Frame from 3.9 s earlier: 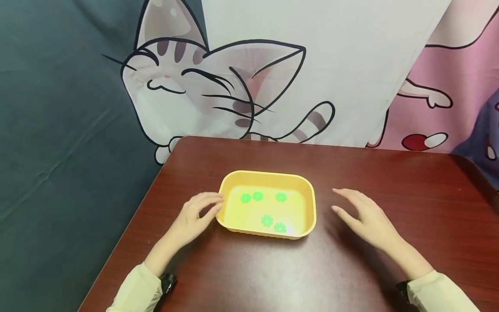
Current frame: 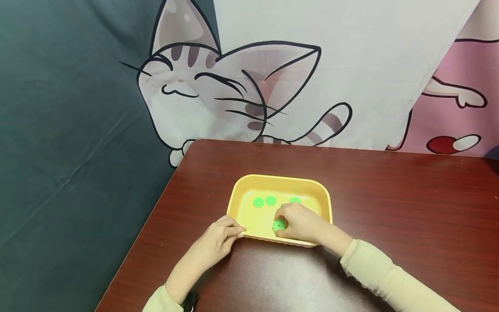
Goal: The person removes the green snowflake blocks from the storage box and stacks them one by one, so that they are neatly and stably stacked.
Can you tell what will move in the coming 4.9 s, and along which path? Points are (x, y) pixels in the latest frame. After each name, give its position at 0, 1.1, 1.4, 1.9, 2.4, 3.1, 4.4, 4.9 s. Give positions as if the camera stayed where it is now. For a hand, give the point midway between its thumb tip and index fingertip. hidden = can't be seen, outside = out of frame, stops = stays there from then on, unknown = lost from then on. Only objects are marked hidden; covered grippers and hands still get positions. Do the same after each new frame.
green snowflake block: (278, 225) (334, 206) (357, 207) (358, 220) (357, 225) (357, 225) (353, 230) (353, 230)
right hand: (277, 231) (332, 209) (355, 211) (357, 225) (356, 229) (354, 229) (317, 195) (296, 201)

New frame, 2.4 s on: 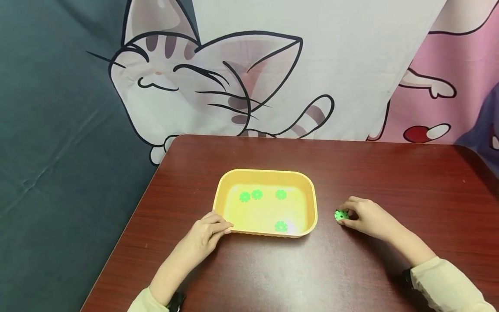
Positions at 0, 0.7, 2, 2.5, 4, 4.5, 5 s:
right hand: (340, 219) (338, 220) (302, 189) (283, 195) (273, 200) stops

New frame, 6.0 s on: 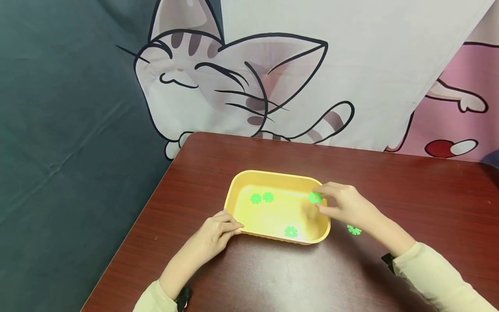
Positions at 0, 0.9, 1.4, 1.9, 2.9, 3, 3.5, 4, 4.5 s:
green snowflake block: (315, 198) (353, 214) (356, 224) (356, 225) stops
right hand: (316, 201) (353, 217) (355, 227) (356, 228) (354, 228) (354, 228) (350, 223) (348, 205) (317, 186)

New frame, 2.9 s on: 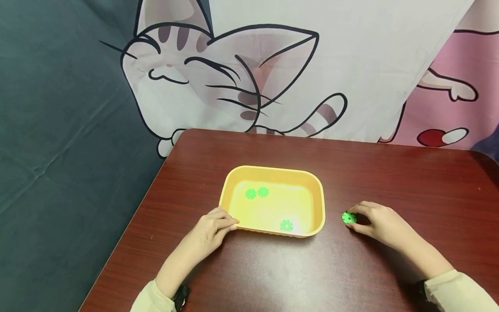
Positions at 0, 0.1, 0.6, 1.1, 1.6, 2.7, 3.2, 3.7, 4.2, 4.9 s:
right hand: (349, 221) (349, 220) (345, 216) (343, 198) (311, 181) (263, 197) (256, 197) (259, 198) stops

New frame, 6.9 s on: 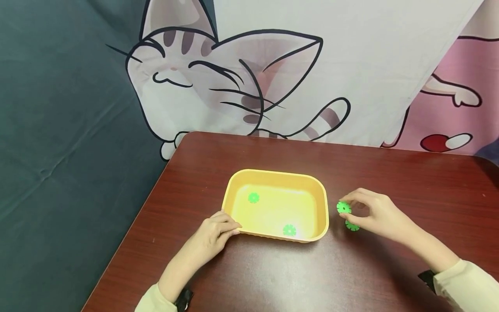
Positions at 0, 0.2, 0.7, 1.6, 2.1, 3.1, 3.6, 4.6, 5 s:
green snowflake block: (344, 207) (350, 214) (353, 221) stops
right hand: (342, 213) (349, 219) (352, 225) (351, 226) (350, 226) (344, 207) (316, 194) (255, 195) (247, 199)

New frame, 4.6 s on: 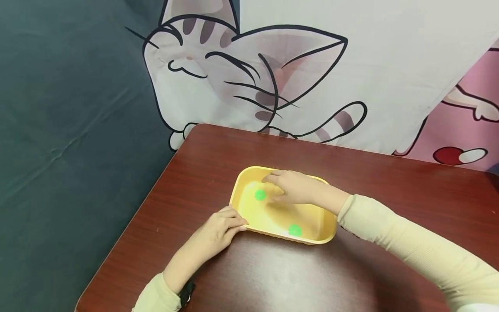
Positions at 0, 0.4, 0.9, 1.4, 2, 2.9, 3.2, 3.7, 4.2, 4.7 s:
green snowflake block: (260, 195) (260, 195) (260, 196) (260, 198) (260, 199) (258, 198) (259, 196) (271, 195) (307, 194) (337, 201)
right hand: (265, 193) (256, 196) (258, 199) (258, 199) (258, 199) (260, 203) (259, 201) (272, 197) (308, 197) (337, 205)

